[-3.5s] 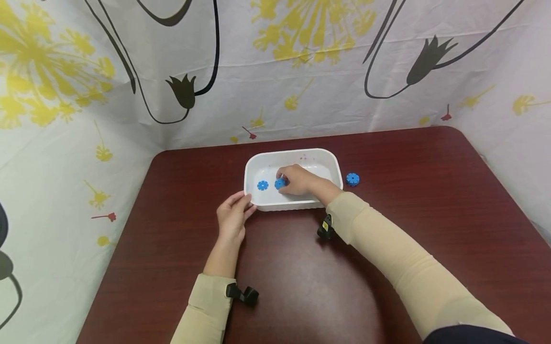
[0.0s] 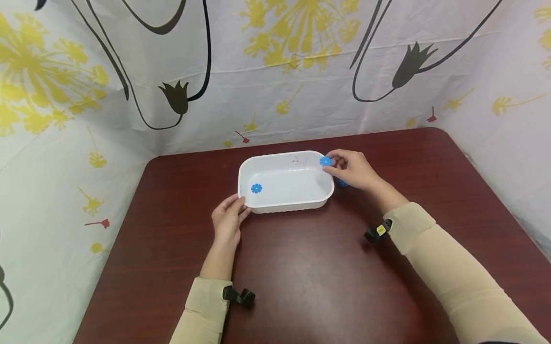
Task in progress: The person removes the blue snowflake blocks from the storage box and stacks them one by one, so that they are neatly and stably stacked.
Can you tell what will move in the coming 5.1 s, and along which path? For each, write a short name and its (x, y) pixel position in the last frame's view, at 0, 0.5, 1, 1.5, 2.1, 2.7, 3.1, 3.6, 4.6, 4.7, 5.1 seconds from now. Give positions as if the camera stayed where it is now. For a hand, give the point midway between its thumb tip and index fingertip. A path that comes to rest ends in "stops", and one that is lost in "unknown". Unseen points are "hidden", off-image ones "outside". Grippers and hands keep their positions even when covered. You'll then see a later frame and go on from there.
blue snowflake block: (326, 161) (337, 162) (343, 169) (344, 175) stops
right hand: (330, 164) (342, 164) (348, 171) (349, 177) (349, 178) (342, 162) (323, 160) (302, 164) (271, 178) (268, 178) (263, 190)

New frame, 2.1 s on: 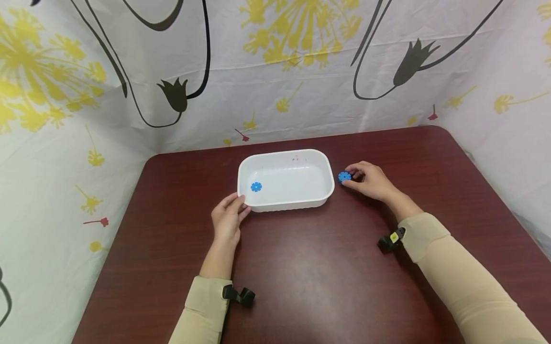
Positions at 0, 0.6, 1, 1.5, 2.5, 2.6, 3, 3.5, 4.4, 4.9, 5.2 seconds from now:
blue snowflake block: (256, 186) (256, 186) (256, 186) (256, 186) (256, 186) (256, 186) (256, 186) (262, 191) (270, 189) (275, 188) (278, 183)
right hand: (350, 177) (342, 160) (324, 158) (302, 162) (271, 177) (268, 177) (263, 189) (266, 194) (273, 192) (278, 192) (282, 186)

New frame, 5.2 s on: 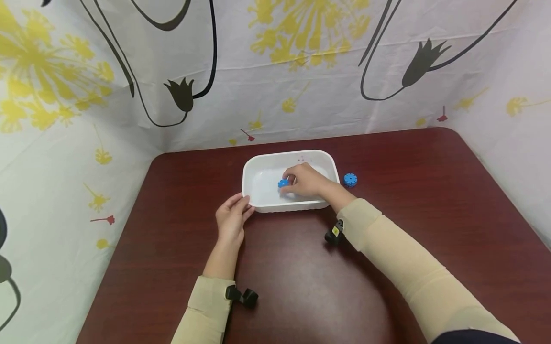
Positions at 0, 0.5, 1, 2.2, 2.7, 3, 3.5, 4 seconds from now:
blue snowflake block: (283, 183) (292, 175) (308, 166) (343, 159) (350, 170) (350, 175) stops
right hand: (287, 187) (296, 179) (311, 169) (347, 161) (354, 172) (354, 176) (354, 179) (353, 181)

